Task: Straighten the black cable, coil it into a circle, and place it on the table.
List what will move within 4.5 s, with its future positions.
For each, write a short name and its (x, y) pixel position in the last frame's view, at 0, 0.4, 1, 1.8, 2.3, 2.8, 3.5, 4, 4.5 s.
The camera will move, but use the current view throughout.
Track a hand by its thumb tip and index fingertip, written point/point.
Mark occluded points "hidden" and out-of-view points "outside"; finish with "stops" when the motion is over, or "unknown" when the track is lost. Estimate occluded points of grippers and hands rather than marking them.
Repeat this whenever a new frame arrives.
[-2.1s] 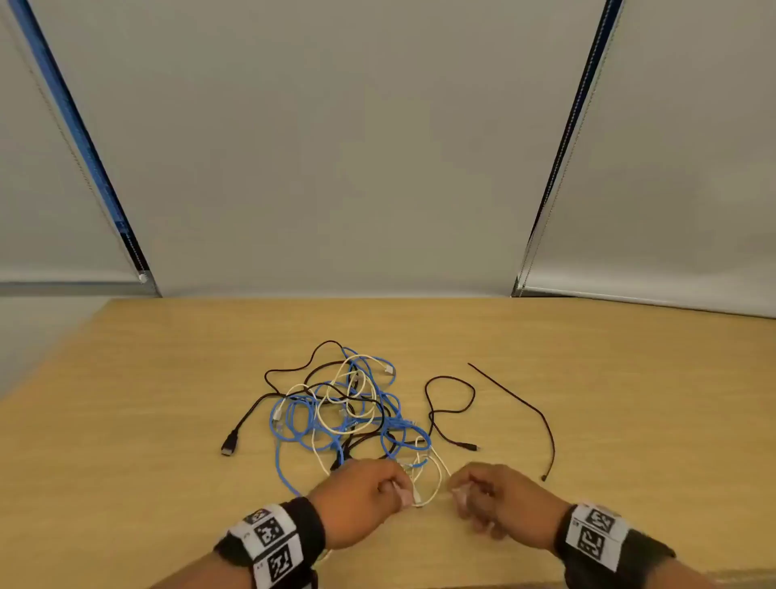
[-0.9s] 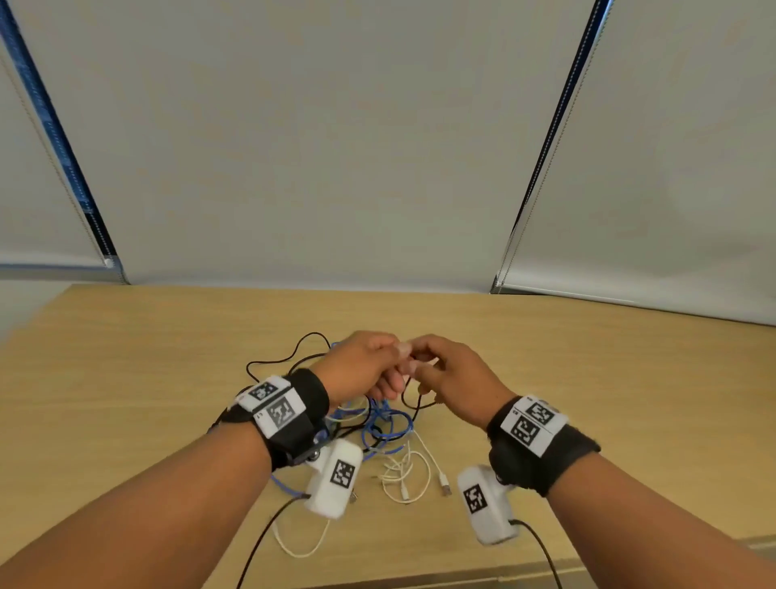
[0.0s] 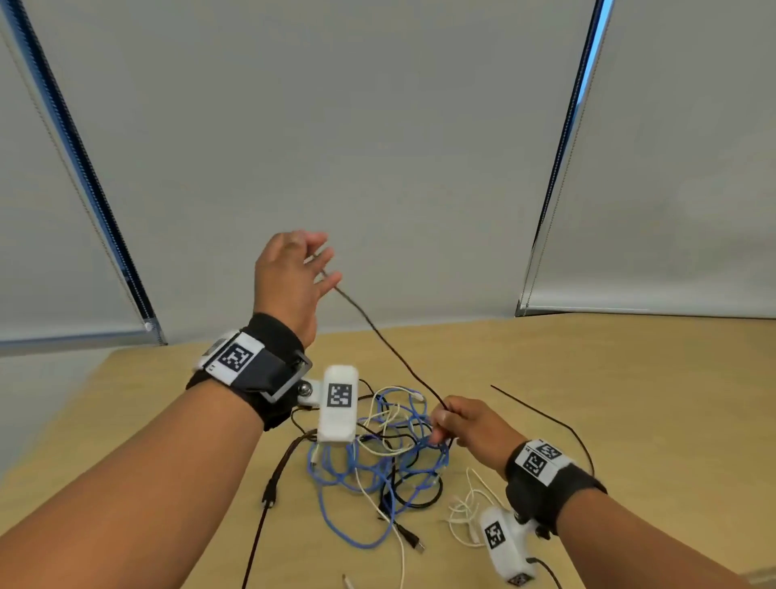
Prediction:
thin black USB cable: (390, 349) (469, 272) (375, 297) (397, 259) (423, 307) (389, 271) (400, 261) (427, 308) (431, 267)
left hand: (299, 243)/(320, 241) (432, 297)/(443, 305) (325, 223)/(342, 230) (372, 223)/(371, 239) (407, 281)/(407, 251) (345, 221)/(355, 222) (366, 201)/(367, 212) (438, 347)/(429, 345) (409, 347)/(416, 364)
right hand: (437, 414)/(434, 429) (435, 308)/(438, 328) (434, 365)/(435, 377) (420, 324)/(418, 336) (413, 285)/(407, 300) (432, 336)/(428, 350) (422, 320)/(419, 334) (427, 272)/(421, 285) (460, 240)/(452, 261)

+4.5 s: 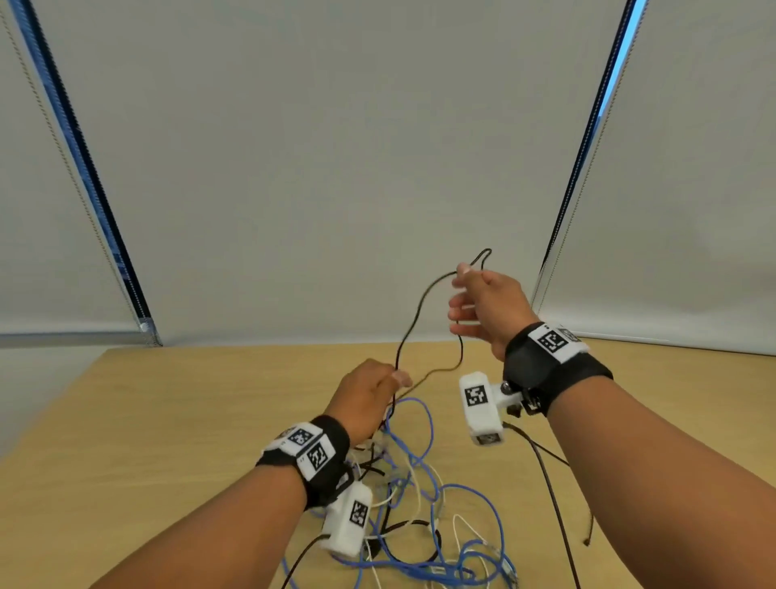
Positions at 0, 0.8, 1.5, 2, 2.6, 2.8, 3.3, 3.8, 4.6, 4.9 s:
thin black USB cable: (430, 291) (430, 355) (390, 395) (442, 414) (387, 361) (381, 333) (427, 375) (420, 374) (389, 374) (424, 374)
left hand: (402, 374)/(409, 392) (392, 368)/(409, 384) (364, 330)/(386, 325) (399, 372)/(415, 398) (364, 330)/(383, 361) (332, 291)/(364, 295) (414, 352)/(431, 389) (406, 346)/(408, 383) (381, 325)/(387, 340) (415, 346)/(429, 375)
right hand: (463, 266)/(453, 287) (450, 332)/(449, 334) (405, 414)/(392, 420) (404, 377)/(387, 359) (411, 367)/(415, 375) (403, 421)/(402, 424) (434, 334)/(427, 349) (421, 324)/(420, 344) (408, 396)/(404, 409) (445, 331)/(430, 343)

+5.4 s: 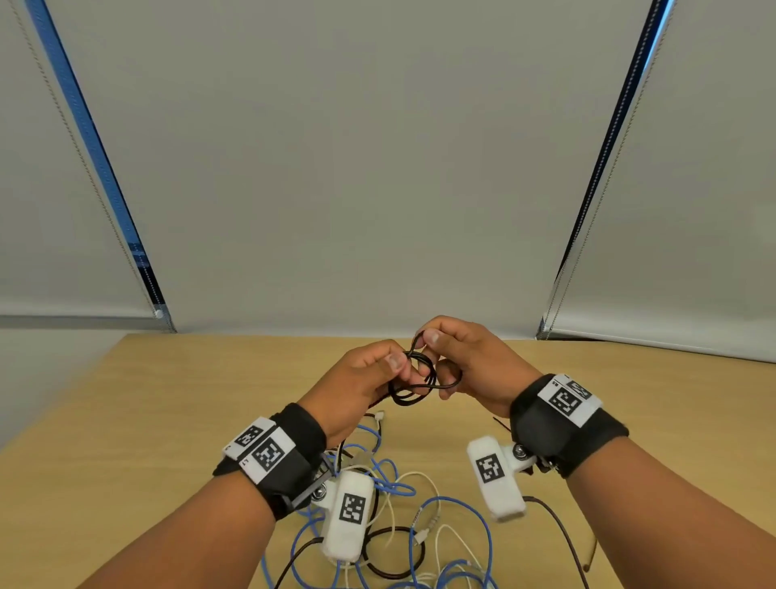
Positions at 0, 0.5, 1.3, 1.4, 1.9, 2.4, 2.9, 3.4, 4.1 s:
thin black USB cable: (416, 378) (386, 325) (413, 349) (414, 345) (407, 343) (369, 341) (411, 354) (396, 341) (420, 373)
left hand: (400, 351)/(403, 376) (376, 308)/(375, 327) (404, 331)/(411, 357) (399, 327)/(403, 354) (388, 315)/(390, 347) (364, 291)/(377, 309) (394, 320)/(399, 353) (369, 307)/(380, 339) (407, 346)/(416, 377)
right hand: (426, 336)/(416, 349) (399, 362)/(385, 359) (428, 314)/(421, 329) (421, 310)/(416, 328) (419, 312)/(416, 327) (392, 373)/(382, 382) (414, 313)/(406, 333) (429, 321)/(427, 329) (439, 324)/(427, 343)

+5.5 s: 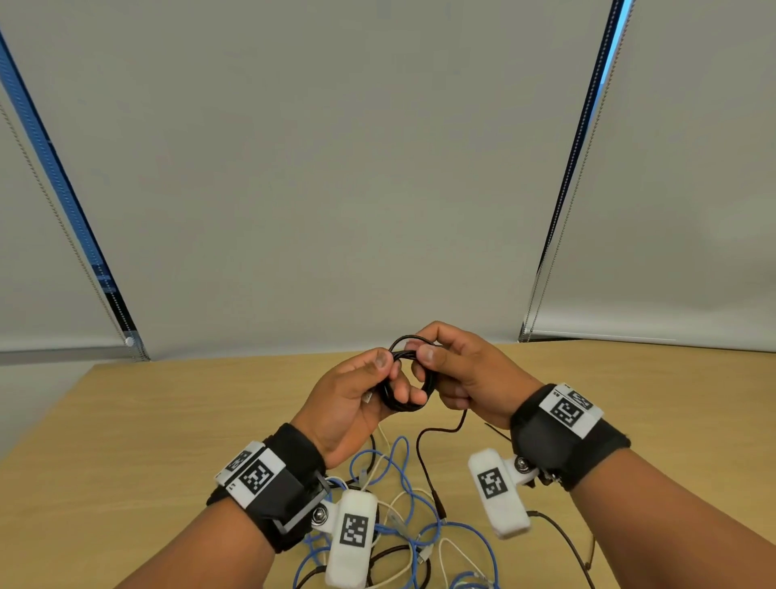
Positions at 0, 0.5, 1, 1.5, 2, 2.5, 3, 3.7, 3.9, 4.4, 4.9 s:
thin black USB cable: (407, 378) (366, 333) (420, 391) (414, 399) (408, 385) (403, 374) (368, 383) (404, 392) (409, 392) (397, 374) (373, 380)
left hand: (389, 354)/(394, 376) (350, 323)/(363, 333) (402, 357)/(414, 382) (397, 374)/(413, 381) (389, 371)/(409, 360) (382, 373)/(399, 368) (344, 373)/(362, 379) (384, 380)/(396, 386) (388, 382)/(401, 386) (375, 365)/(387, 370) (356, 366)/(366, 369)
right hand: (419, 346)/(413, 352) (394, 407)/(376, 412) (414, 350)/(421, 355) (401, 350)/(409, 358) (421, 387)/(414, 394) (398, 392)/(387, 389) (415, 395)/(413, 410) (429, 379)/(428, 375) (431, 380)/(431, 375) (440, 381)/(433, 382) (390, 450)/(390, 443)

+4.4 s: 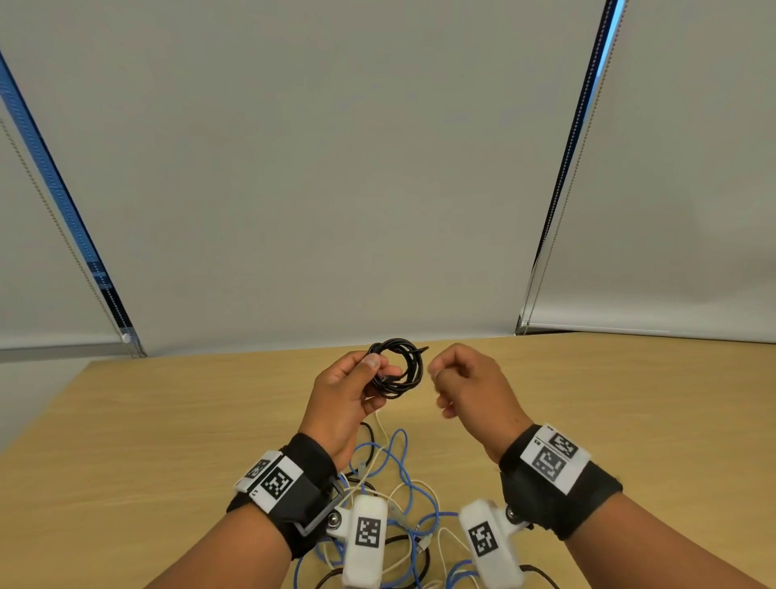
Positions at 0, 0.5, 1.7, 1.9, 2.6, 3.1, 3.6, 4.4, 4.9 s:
thin black USB cable: (395, 367) (371, 374) (397, 412) (402, 408) (404, 407) (404, 411) (391, 418) (348, 429) (246, 480)
left hand: (373, 358)/(385, 363) (354, 359)/(365, 363) (388, 398)/(394, 397) (393, 396)/(392, 393) (395, 384)/(399, 391) (390, 385)/(397, 397) (388, 402)/(397, 384) (340, 405)/(345, 420) (238, 462)/(250, 471)
right hand: (438, 373)/(431, 374) (389, 441)/(389, 434) (433, 387)/(423, 391) (433, 391)/(425, 402) (425, 392)/(411, 392) (410, 393)/(421, 412) (399, 385)/(379, 401) (362, 402)/(343, 420) (317, 464)/(313, 482)

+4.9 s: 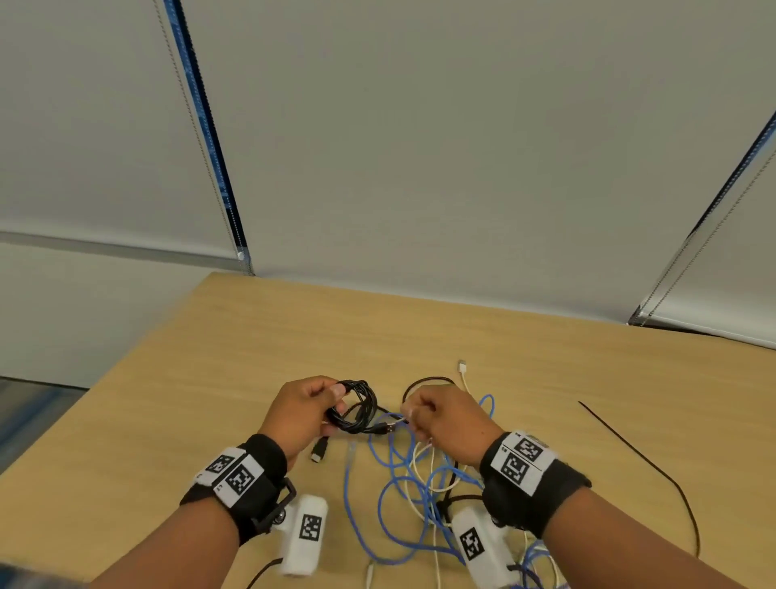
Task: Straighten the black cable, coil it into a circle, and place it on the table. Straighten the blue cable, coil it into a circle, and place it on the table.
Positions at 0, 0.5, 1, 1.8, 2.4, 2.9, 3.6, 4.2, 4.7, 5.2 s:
thin black USB cable: (353, 407) (268, 418) (271, 410) stops
blue network cable: (412, 486) (406, 490) (427, 480) (482, 397) (497, 344) (460, 343) (500, 316) (498, 317) (473, 313) (480, 316)
left hand: (339, 387)/(350, 399) (248, 408)/(254, 409) (391, 412)/(402, 420) (463, 321)/(467, 334) (478, 283)/(475, 284) (415, 314)/(428, 310) (468, 292)/(463, 298) (450, 293)/(460, 300) (419, 289)/(427, 294) (438, 290)/(454, 287)
right hand: (414, 409)/(409, 424) (385, 482)/(382, 488) (422, 376)/(417, 384) (543, 292)/(531, 301) (506, 349)/(511, 361) (569, 337)/(555, 342) (537, 330)/(531, 336) (579, 329)/(548, 323) (617, 316)/(607, 322) (575, 320)/(569, 324)

